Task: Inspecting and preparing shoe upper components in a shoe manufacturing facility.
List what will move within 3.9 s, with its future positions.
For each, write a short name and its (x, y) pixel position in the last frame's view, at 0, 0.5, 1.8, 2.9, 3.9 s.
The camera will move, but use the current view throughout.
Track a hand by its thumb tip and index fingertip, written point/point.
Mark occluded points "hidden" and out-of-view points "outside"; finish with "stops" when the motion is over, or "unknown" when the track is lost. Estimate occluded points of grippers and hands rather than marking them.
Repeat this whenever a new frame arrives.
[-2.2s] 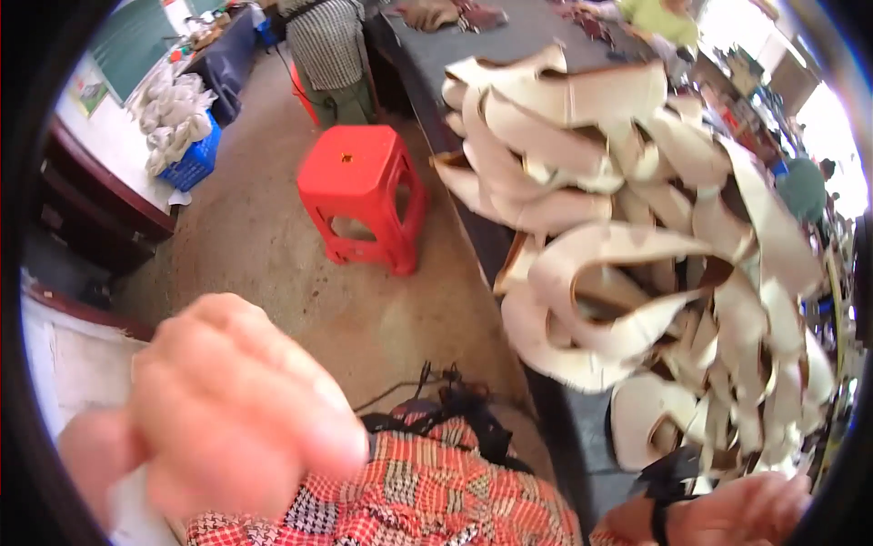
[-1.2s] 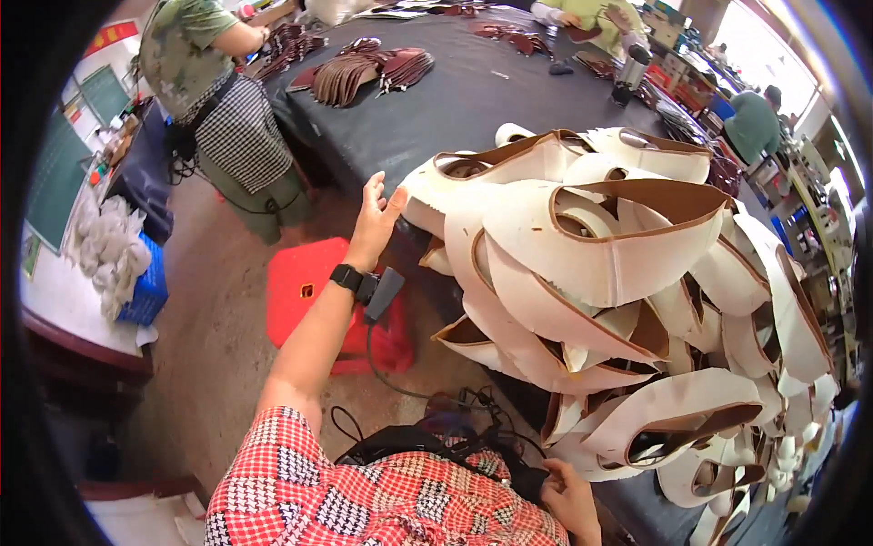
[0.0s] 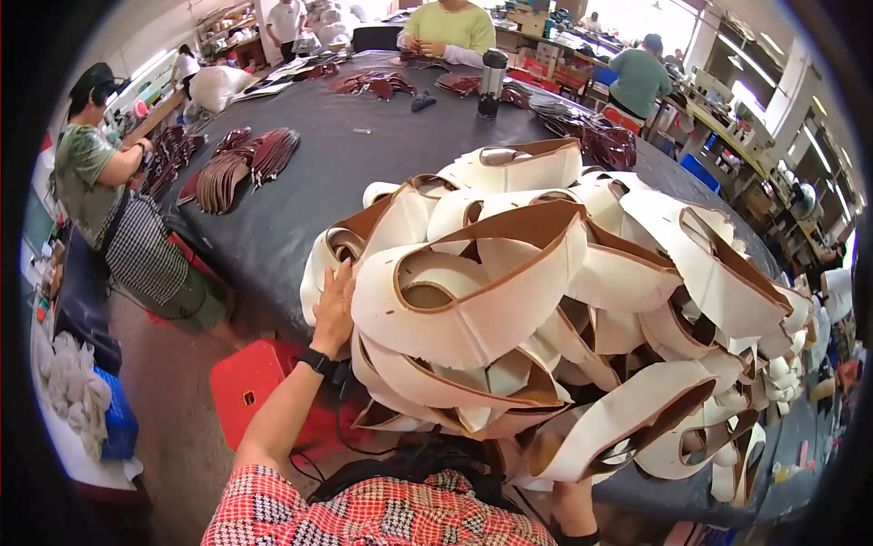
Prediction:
pile of white shoe uppers: (573, 314) (566, 294) (619, 293) (612, 303) (612, 308)
white shoe upper with tan lining: (628, 420) (628, 415) (679, 384) (706, 414) (686, 433)
white shoe upper with tan lining: (366, 239) (417, 226) (524, 236) (472, 266) (472, 266)
white shoe upper with tan lining: (471, 284) (501, 285) (614, 298) (572, 327) (572, 327)
left hand: (353, 288)/(346, 262) (409, 290)/(395, 259) (562, 300)/(565, 277) (446, 368)/(456, 318) (497, 410)/(531, 369)
right hand: (542, 469)/(553, 446) (583, 406)/(570, 389) (639, 361)/(619, 348) (704, 405)/(684, 399) (708, 447)/(721, 417)

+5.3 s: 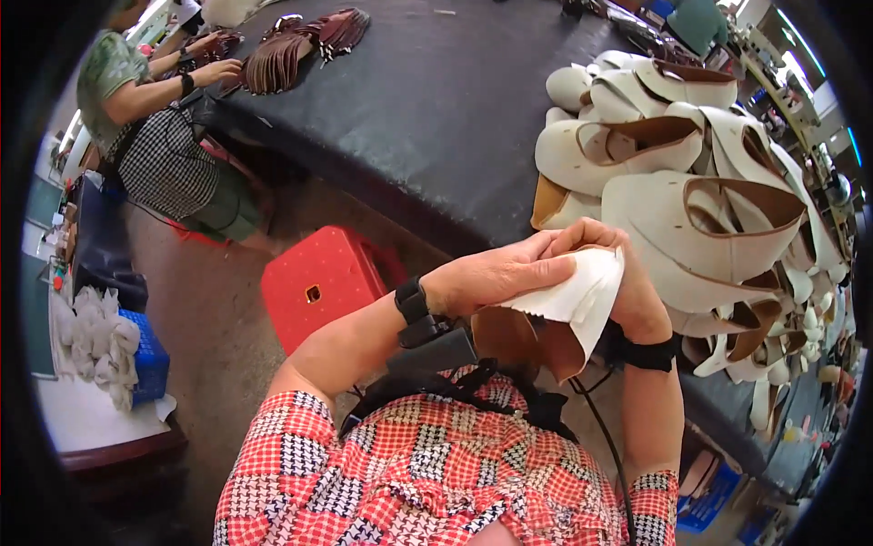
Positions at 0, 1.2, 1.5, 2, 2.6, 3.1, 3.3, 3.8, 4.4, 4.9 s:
white shoe upper with tan lining: (557, 307) (529, 353) (524, 352) (503, 345) (506, 344) (435, 274) (476, 297) (505, 323) (495, 307) (495, 306)
left hand: (573, 252)/(580, 237) (541, 322)/(538, 321) (540, 319)/(539, 318) (519, 315)/(522, 315) (509, 327)/(512, 316) (511, 273)/(505, 244) (532, 294)/(528, 251) (490, 294)/(500, 276) (495, 275)/(496, 267) (488, 279)/(488, 269)
right hand: (564, 262)/(559, 254) (561, 330)/(553, 307) (552, 312)/(547, 308) (545, 307)/(528, 299) (530, 313)/(524, 313) (511, 314)/(526, 260) (521, 287)/(539, 255) (516, 296)/(512, 291) (519, 276)/(512, 274) (507, 274)/(504, 273)

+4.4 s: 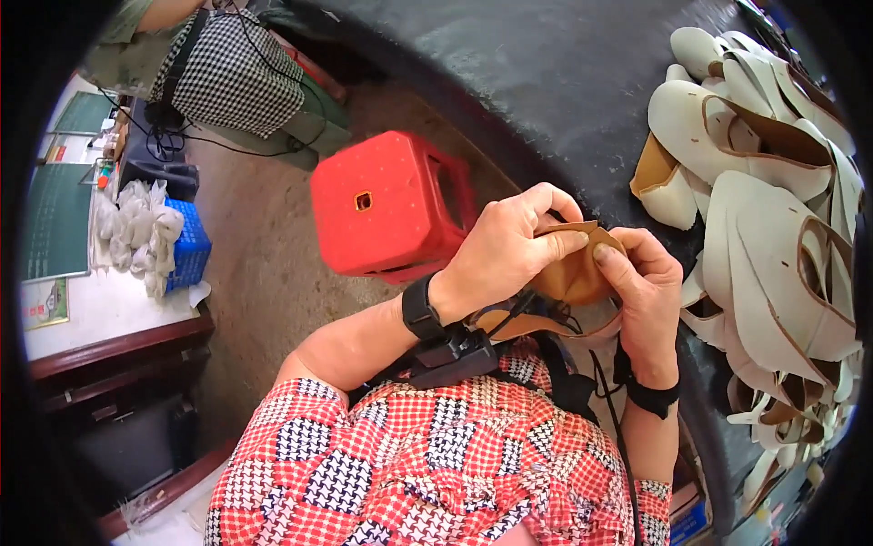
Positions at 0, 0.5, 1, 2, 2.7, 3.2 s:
white shoe upper with tan lining: (566, 277) (564, 272) (569, 292) (579, 300) (578, 304) (577, 315)
left hand: (577, 237)/(580, 227) (565, 236)/(569, 225) (577, 238)/(581, 231) (589, 242)/(591, 232) (599, 266)/(607, 248) (597, 271)/(592, 272)
right hand: (606, 248)/(598, 242) (588, 237)/(585, 234) (593, 251)/(587, 244) (602, 258)/(595, 249) (618, 278)/(619, 269) (614, 285)/(608, 258)

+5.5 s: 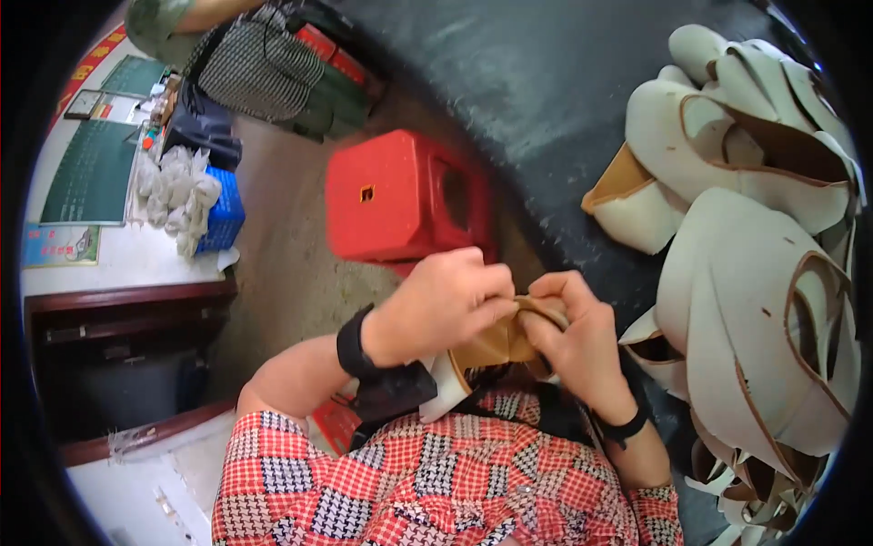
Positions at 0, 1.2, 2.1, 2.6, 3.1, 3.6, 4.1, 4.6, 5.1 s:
white shoe upper with tan lining: (488, 348) (534, 67) stops
white shoe upper with tan lining: (730, 150) (720, 158) (572, 297) (538, 323) (550, 320) (548, 315) (540, 335) (541, 343) (552, 344)
left hand: (503, 307)/(500, 296) (818, 217)/(811, 188) (603, 388)/(648, 283) (552, 268)/(580, 258) (581, 242)/(591, 239) (575, 221)/(588, 205) (575, 240)/(579, 231) (575, 254)/(576, 245) (585, 258)/(596, 245)
right hand: (527, 314)/(538, 289) (553, 286)/(566, 269) (637, 306)/(715, 266) (598, 293)/(587, 274) (611, 263)/(608, 251) (602, 240)/(600, 234) (587, 263)/(584, 251) (586, 273)/(581, 263) (602, 283)/(605, 271)

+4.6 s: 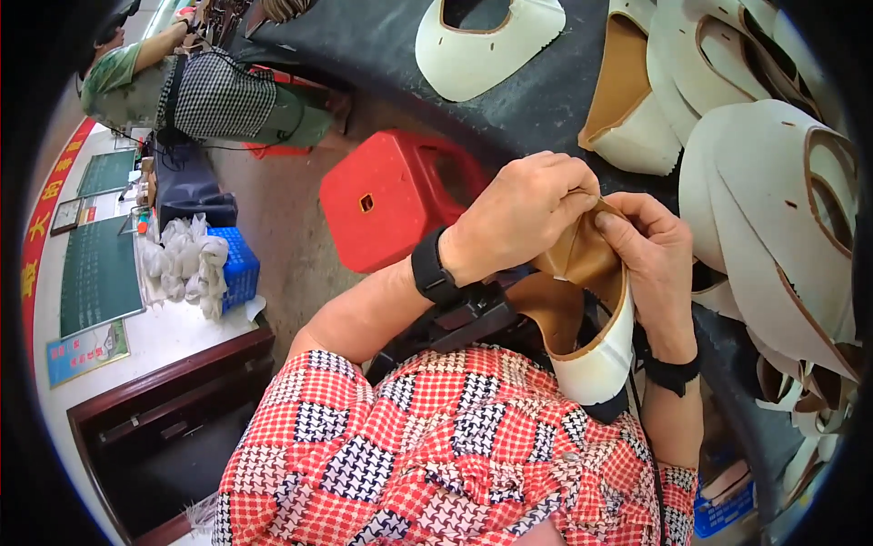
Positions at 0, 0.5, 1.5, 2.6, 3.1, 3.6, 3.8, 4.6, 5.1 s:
white shoe upper with tan lining: (580, 300) (587, 288) (567, 336) (561, 335) (535, 294) (469, 68) outside outside outside
white shoe upper with tan lining: (788, 212) (788, 212) (788, 212) (788, 212) (788, 212) (788, 212) (788, 212) (788, 212) (820, 190)
left hand: (587, 199)/(586, 190) (598, 200)/(606, 183) (579, 244)/(571, 256) (569, 252)/(563, 257) (557, 229)/(549, 235) (447, 29)/(443, 10) outside (616, 113)/(631, 89) unknown
right hand: (605, 216)/(596, 207) (623, 221)/(623, 208) (596, 280)/(588, 239) (597, 269)/(591, 248) (571, 240)/(578, 210) (579, 166)/(614, 113) (592, 147)/(626, 106) (581, 270)/(597, 288) (680, 381)/(690, 364)

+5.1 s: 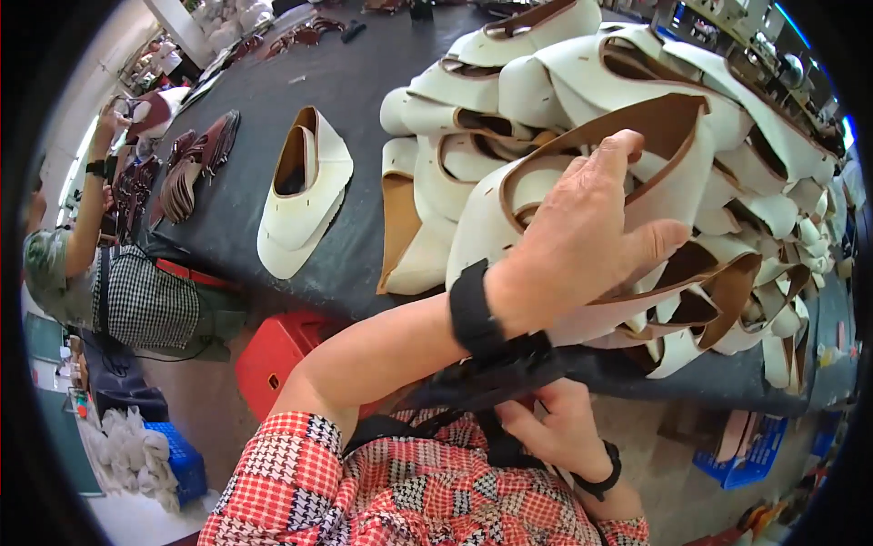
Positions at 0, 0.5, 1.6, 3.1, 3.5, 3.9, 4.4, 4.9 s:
white shoe upper with tan lining: (600, 184) (308, 161) (378, 341) (444, 338) (430, 340) (438, 339) (447, 338) (430, 363)
left hand: (675, 245)/(652, 145) (303, 173)/(226, 111) (362, 305)/(374, 298) (392, 298)/(392, 270) (389, 288)/(392, 282) (388, 291)/(389, 286) (385, 293)/(383, 278) (389, 309)/(394, 301)
right hand: (498, 407)/(501, 392) (531, 400)/(575, 345) (382, 341)/(387, 339) (419, 291)/(418, 283) (408, 295)/(406, 289) (407, 299)/(405, 294) (416, 306)/(414, 299) (412, 315)/(407, 309)

